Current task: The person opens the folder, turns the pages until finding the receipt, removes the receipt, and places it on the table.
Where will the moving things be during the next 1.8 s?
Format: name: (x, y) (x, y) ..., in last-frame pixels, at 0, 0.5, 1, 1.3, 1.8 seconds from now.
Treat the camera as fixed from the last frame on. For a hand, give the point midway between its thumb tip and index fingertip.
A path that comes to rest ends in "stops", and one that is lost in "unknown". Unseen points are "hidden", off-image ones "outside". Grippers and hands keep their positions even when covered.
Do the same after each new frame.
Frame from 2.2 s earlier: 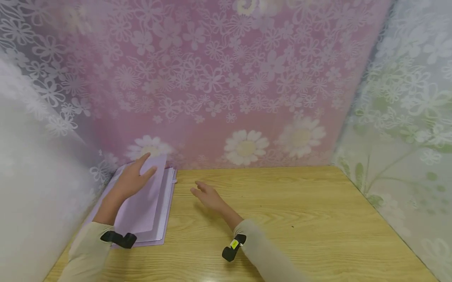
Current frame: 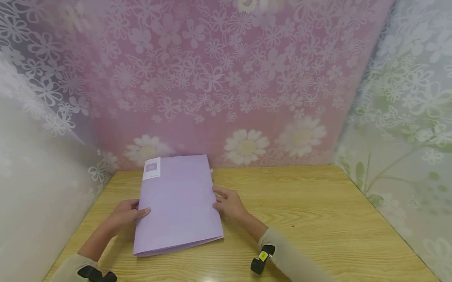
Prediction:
purple folder: (177, 203) (214, 196) (221, 199) (221, 200) (225, 203)
left hand: (152, 204) (190, 198) (197, 200) stops
right hand: (218, 196) (251, 192) (258, 197) (257, 199) (261, 203)

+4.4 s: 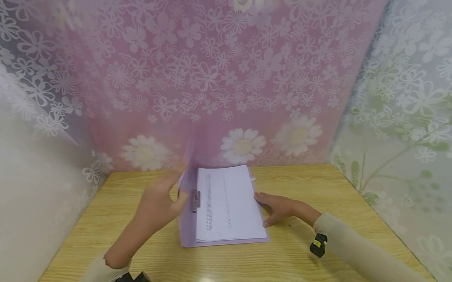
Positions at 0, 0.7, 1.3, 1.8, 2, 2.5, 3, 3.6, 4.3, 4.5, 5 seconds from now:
purple folder: (208, 204) (192, 204) stops
left hand: (189, 176) (130, 201) (147, 217) (152, 218) (152, 218) (166, 208) (204, 208) unknown

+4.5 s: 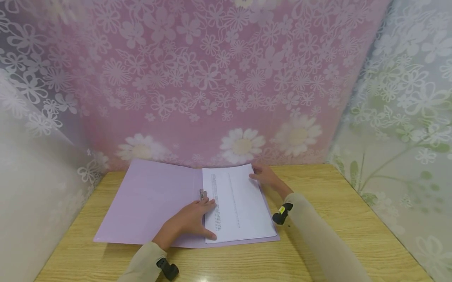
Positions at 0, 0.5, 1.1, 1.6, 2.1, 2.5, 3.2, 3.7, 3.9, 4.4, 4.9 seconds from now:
white printed sheet: (234, 203) (234, 203) (235, 202) (233, 200) (230, 202) (226, 197) (212, 194) (201, 197) (196, 199) (189, 204) (185, 206)
right hand: (255, 168) (256, 168) (256, 166) (255, 180) (245, 190) (235, 195) (226, 200) (221, 205) (218, 209) (213, 214) unknown

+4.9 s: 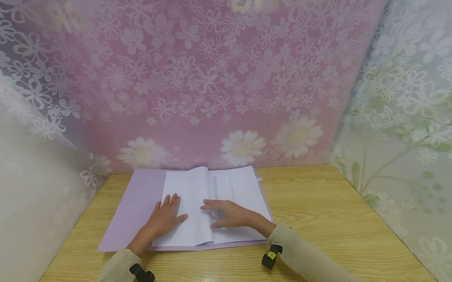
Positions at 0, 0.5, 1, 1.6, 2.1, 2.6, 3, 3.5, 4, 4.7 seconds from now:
white printed sheet: (237, 204) (237, 204) (237, 204) (237, 204) (236, 204) (237, 204) (236, 203) (235, 202) (234, 200) (228, 198)
left hand: (188, 206) (188, 207) (187, 207) (187, 207) (188, 208) (188, 208) (188, 208) (189, 208) (197, 206) (206, 192)

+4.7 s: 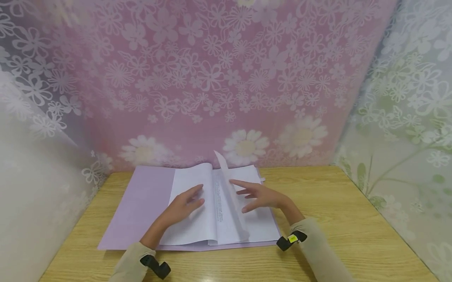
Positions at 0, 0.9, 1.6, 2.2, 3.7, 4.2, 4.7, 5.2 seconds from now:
white printed sheet: (231, 198) (210, 200) (197, 201) (190, 204) (183, 209) stops
white printed sheet: (253, 215) (253, 215) (253, 215) (253, 215) (253, 215) (253, 215) (253, 215) (233, 206)
left hand: (208, 192) (200, 187) (185, 190) (184, 198) (189, 206) (189, 206) unknown
right hand: (240, 194) (228, 204) (222, 209) (218, 214) (226, 191) (251, 167) (256, 168) (256, 168)

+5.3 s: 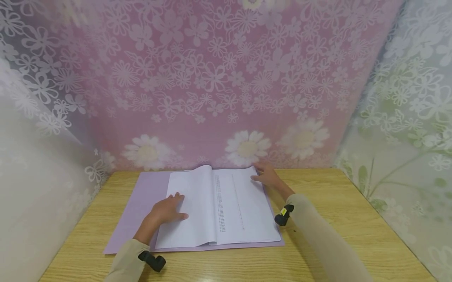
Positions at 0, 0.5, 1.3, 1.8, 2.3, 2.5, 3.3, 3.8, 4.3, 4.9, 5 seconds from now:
white printed sheet: (241, 204) (241, 203) (242, 203) (240, 202) (236, 203) (235, 203) (216, 197) (203, 196) (198, 200) (192, 205) (191, 206)
left hand: (190, 206) (191, 206) (193, 205) (193, 205) (193, 203) (194, 202) (203, 185) (196, 187) (190, 193) (196, 205) (196, 207)
right hand: (257, 169) (259, 168) (264, 178) (260, 182) (251, 186) (247, 189) (234, 201) (227, 206) (223, 212) (221, 217) (221, 217)

